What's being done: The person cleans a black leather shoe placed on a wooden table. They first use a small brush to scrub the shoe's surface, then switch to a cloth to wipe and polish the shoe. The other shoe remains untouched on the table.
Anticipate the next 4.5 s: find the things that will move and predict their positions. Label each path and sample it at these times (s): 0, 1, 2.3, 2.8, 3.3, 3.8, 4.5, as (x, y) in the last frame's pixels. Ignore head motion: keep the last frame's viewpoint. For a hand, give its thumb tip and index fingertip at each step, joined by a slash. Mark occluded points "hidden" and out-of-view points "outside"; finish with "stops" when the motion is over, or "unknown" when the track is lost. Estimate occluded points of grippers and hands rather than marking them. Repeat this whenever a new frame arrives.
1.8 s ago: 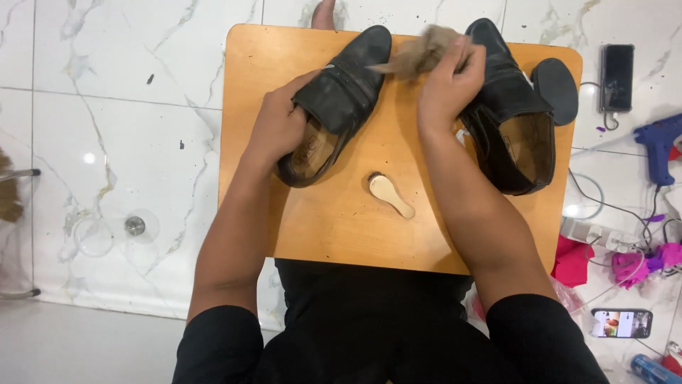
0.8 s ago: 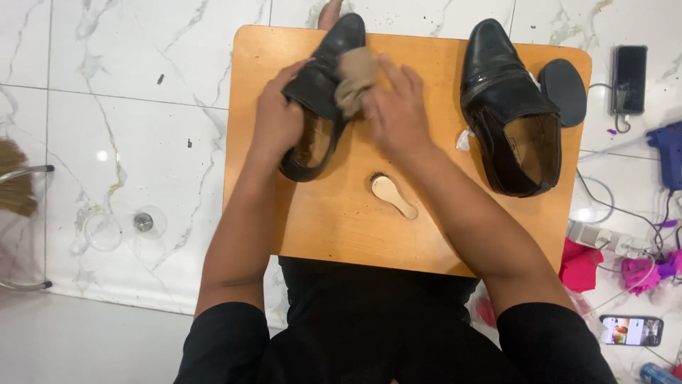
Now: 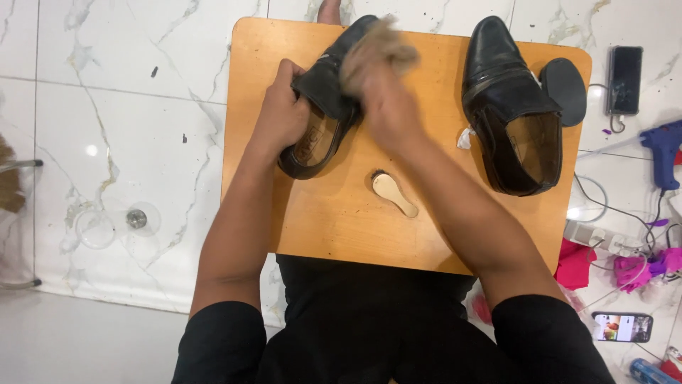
black leather shoe: (328, 94) (335, 114) (342, 111) (334, 109) (335, 108) (331, 107) (326, 103)
tan polishing cloth: (375, 53) (317, 100) (429, 51) (341, 89) (352, 63) (364, 72) (389, 55)
left hand: (307, 88)/(305, 83) (304, 102)/(316, 90) (318, 104)/(322, 95) (311, 104)/(313, 93) (317, 103)/(325, 79) (313, 110)/(328, 78) (311, 99)/(327, 87)
right hand: (371, 86)/(362, 76) (333, 128)/(333, 131) (476, 56)/(460, 57) (334, 132)/(327, 126) (365, 67)/(360, 69) (369, 80)/(374, 68) (402, 51)/(402, 38)

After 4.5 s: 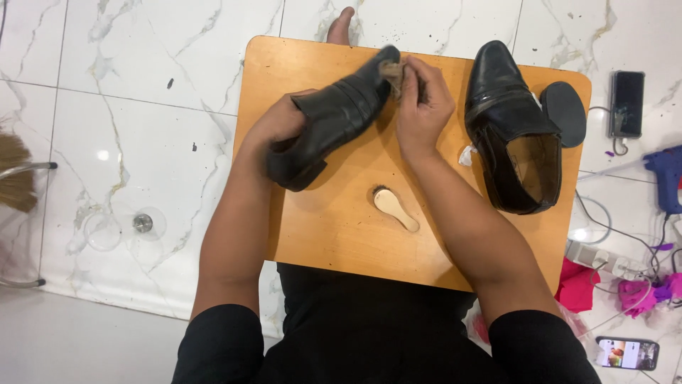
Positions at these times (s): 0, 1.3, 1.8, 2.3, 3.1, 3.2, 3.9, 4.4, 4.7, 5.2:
black leather shoe: (332, 118) (334, 99) (338, 99) (324, 92) (319, 103) (336, 66) (352, 105) (361, 104) (356, 93) (333, 76)
tan polishing cloth: (393, 76) (370, 102) (379, 114) (365, 77) (325, 84) (326, 86) (356, 55) (373, 38) (412, 18) (378, 17)
left hand: (319, 114)/(334, 104) (323, 110)/(325, 64) (327, 108)/(326, 71) (319, 107)/(325, 75) (335, 86)/(338, 46) (335, 96)/(340, 50) (339, 100)/(346, 73) (336, 96)/(334, 77) (332, 91)/(332, 69) (318, 73)/(316, 45)
right hand: (406, 72)/(406, 61) (376, 93)/(366, 95) (389, 96)/(391, 81) (378, 109)/(370, 90) (349, 113)/(326, 90) (344, 108)/(318, 84) (318, 122)/(300, 68) (382, 33)/(384, 43) (418, 14)/(409, 26) (362, 59)/(371, 14)

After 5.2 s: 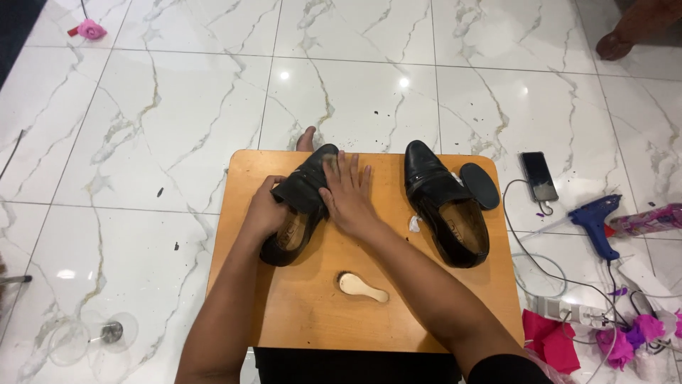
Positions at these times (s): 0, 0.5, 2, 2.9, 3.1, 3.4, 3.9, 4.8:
black leather shoe: (302, 201) (299, 200) (294, 204) (300, 210) (301, 210) (303, 212) (307, 206) (300, 230)
tan polishing cloth: (329, 161) (317, 169) (319, 175) (293, 189) (320, 185) (320, 181) (358, 145) (325, 187)
left hand: (290, 199)/(288, 181) (288, 197)/(288, 179) (285, 203)/(285, 186) (285, 208)/(289, 186) (280, 209)/(288, 188) (284, 211)/(291, 189) (291, 207)/(297, 185) (292, 216)/(296, 196)
right hand: (322, 187)/(325, 160) (325, 180)/(323, 168) (315, 204)/(299, 195) (298, 220)/(289, 207) (323, 186)/(313, 171) (330, 189)/(319, 173) (352, 159)/(347, 152) (305, 217)/(291, 209)

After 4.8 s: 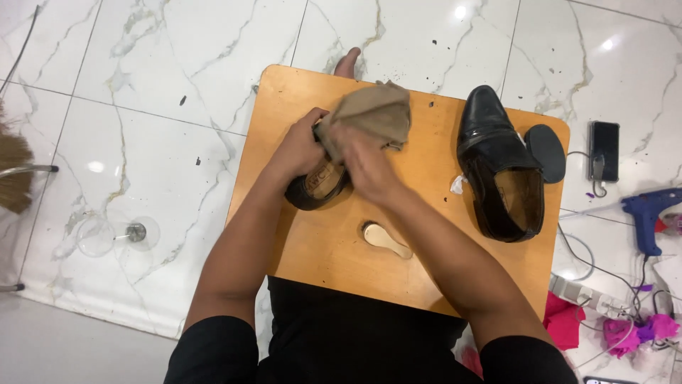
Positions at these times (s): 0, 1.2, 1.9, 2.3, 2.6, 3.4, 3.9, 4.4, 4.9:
black leather shoe: (332, 160) (341, 147) (342, 142) (340, 141) (337, 139) (342, 143) (343, 140) (347, 145) (350, 140)
tan polishing cloth: (371, 115) (383, 101) (394, 110) (381, 123) (379, 128) (380, 133) (383, 127) (372, 76) (379, 144)
left hand: (326, 143)/(334, 120) (332, 143)/(327, 125) (327, 143)/(327, 129) (327, 145)/(326, 129) (326, 146)/(323, 130) (330, 145)/(322, 133) (330, 142)/(325, 130) (334, 140)/(329, 132) (331, 144)/(332, 128)
right hand: (342, 149)/(326, 135) (362, 119)/(355, 99) (380, 128)/(398, 104) (349, 163)/(363, 132) (346, 163)/(354, 134) (358, 149)/(366, 123) (352, 151)/(354, 124) (379, 75)/(372, 79) (348, 181)/(368, 152)

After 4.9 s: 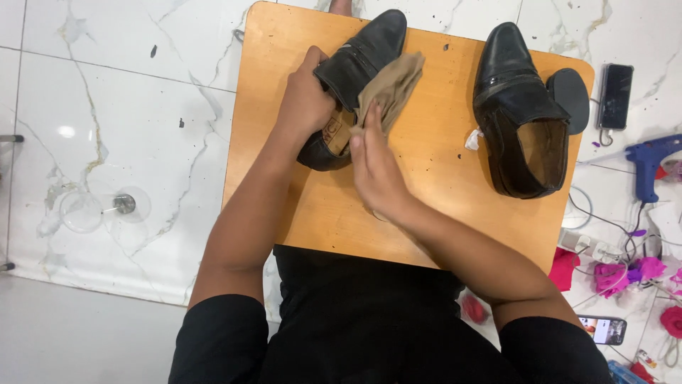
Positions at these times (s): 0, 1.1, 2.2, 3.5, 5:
tan polishing cloth: (389, 92) (385, 82) (378, 39) (381, 47) (390, 32)
right hand: (353, 139)/(374, 102) (359, 134)/(367, 107) (362, 67)/(380, 40) (370, 105)/(367, 42) (377, 39)/(400, 5)

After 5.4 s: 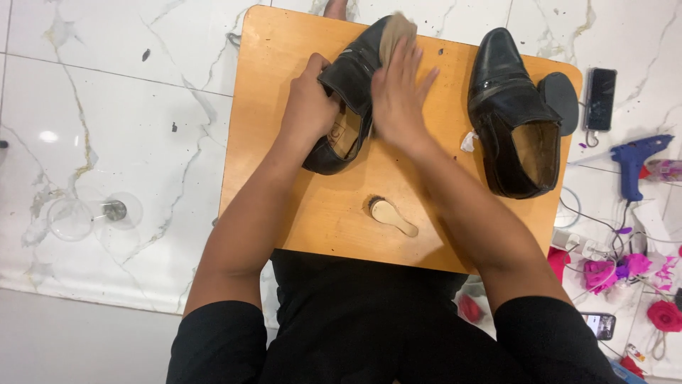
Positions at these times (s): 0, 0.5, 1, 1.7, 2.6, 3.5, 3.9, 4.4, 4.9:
black leather shoe: (353, 93) (352, 96) (351, 92) (351, 95) (354, 96) (350, 103) (347, 108) (355, 112) (376, 101)
tan polishing cloth: (396, 38) (389, 92) (385, 84) (381, 72) (388, 110) (377, 10) (418, 47) (405, 48) (379, 83)
small wooden shoe brush: (392, 215) (380, 206) (387, 198) stops
left hand: (335, 92)/(331, 76) (339, 100)/(335, 80) (337, 96)/(332, 74) (337, 100)/(332, 76) (336, 100)/(330, 78) (331, 106)/(327, 80) (329, 115)/(346, 78) (326, 154)/(319, 110) (336, 150)/(324, 103)
right hand: (375, 75)/(402, 41) (361, 126)/(384, 91) unknown

